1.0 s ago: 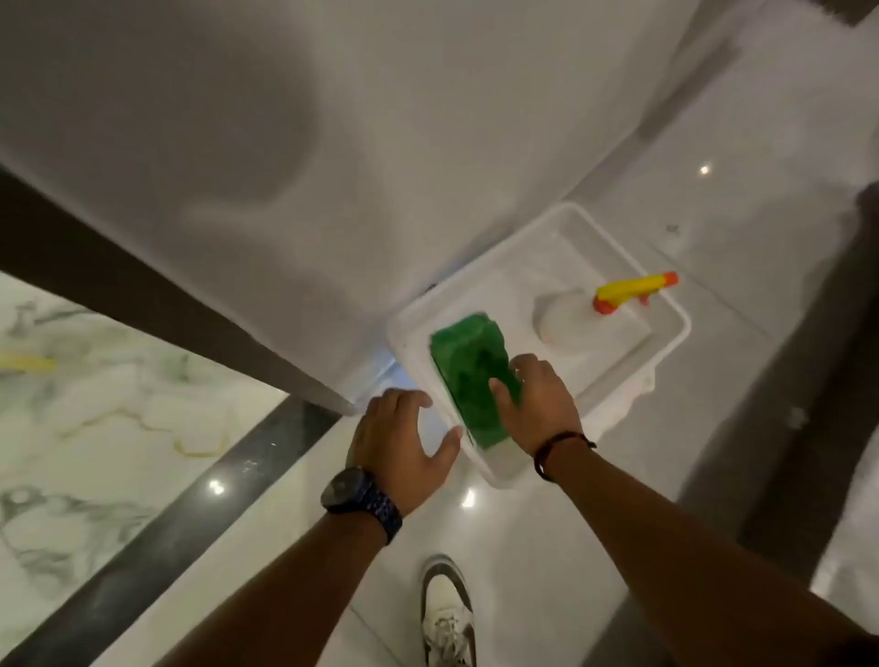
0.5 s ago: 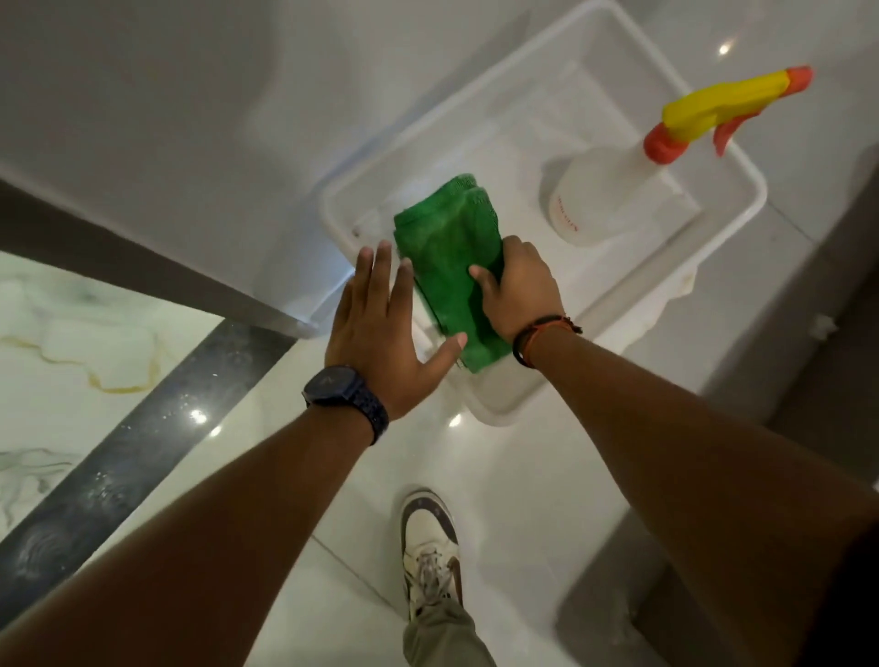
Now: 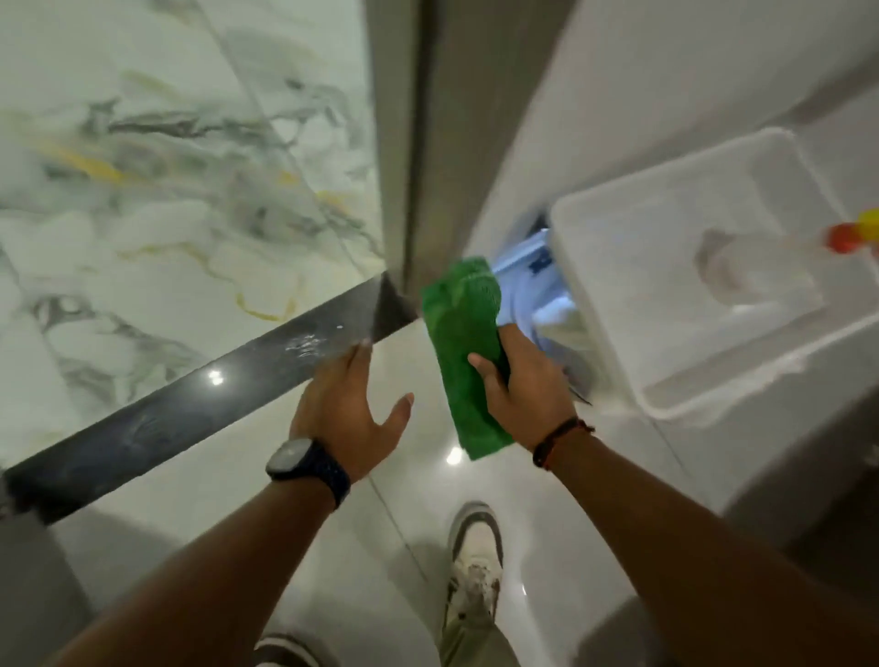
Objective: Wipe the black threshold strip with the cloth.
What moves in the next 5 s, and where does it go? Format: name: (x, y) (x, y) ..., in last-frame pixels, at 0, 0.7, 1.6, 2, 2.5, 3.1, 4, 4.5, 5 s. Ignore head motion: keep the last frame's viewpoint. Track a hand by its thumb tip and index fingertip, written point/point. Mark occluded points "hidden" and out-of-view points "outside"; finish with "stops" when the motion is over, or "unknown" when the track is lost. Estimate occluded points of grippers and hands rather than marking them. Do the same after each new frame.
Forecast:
green cloth: (467, 358) (363, 337) (336, 361) (332, 330) (301, 371) (273, 360) (236, 373) (225, 406) (138, 434)
left hand: (409, 394)/(365, 342) (303, 432)/(264, 412) (297, 437)/(264, 411) (297, 436)/(263, 411) (284, 449)/(249, 423) (240, 457)/(196, 440) (177, 479)/(129, 478) (153, 497)/(102, 498) (148, 500)/(91, 504)
right hand: (474, 354)/(488, 354) (364, 337)/(370, 302) (332, 374)/(323, 351) (312, 339)/(316, 313) (294, 388)/(282, 364) (255, 375)/(247, 348) (216, 388)/(206, 361) (220, 421)/(202, 403) (127, 457)/(106, 437)

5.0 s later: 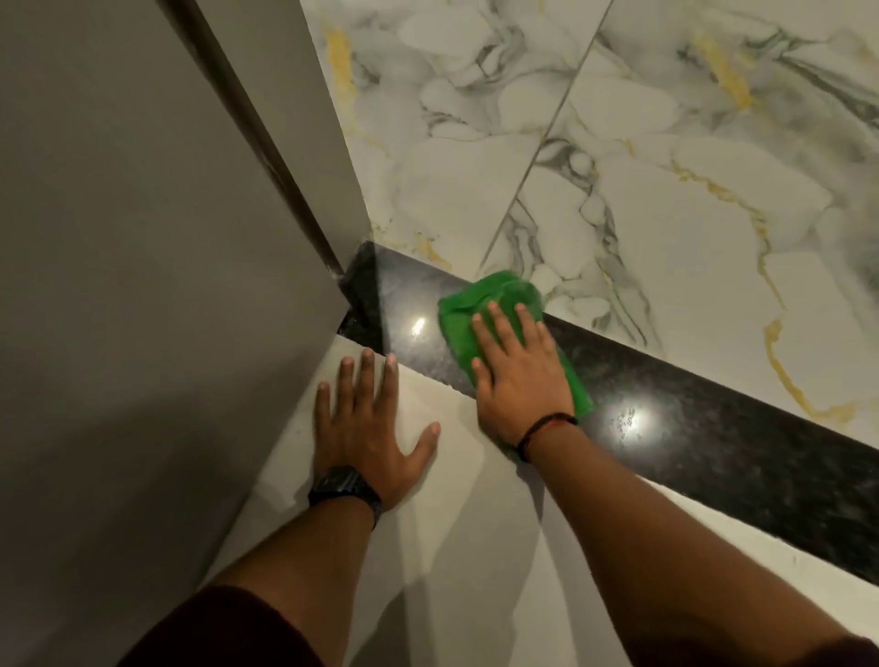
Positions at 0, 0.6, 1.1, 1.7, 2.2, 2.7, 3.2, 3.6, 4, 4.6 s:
green cloth: (505, 347) (484, 315) (445, 346) (452, 354) (546, 382) (664, 411) outside outside outside outside
left hand: (429, 426)/(386, 360) (422, 415)/(365, 348) (432, 424)/(357, 350) (429, 421)/(355, 350) (429, 413)/(360, 343) (604, 524)/(524, 429) (640, 535)/(559, 435) (789, 612)/(701, 483) outside/(749, 531) outside/(768, 547)
right hand: (477, 359)/(480, 313) (455, 318)/(460, 277) (441, 372)/(422, 338) (442, 385)/(425, 347) (526, 407)/(518, 362) (635, 435)/(632, 386) outside outside outside outside

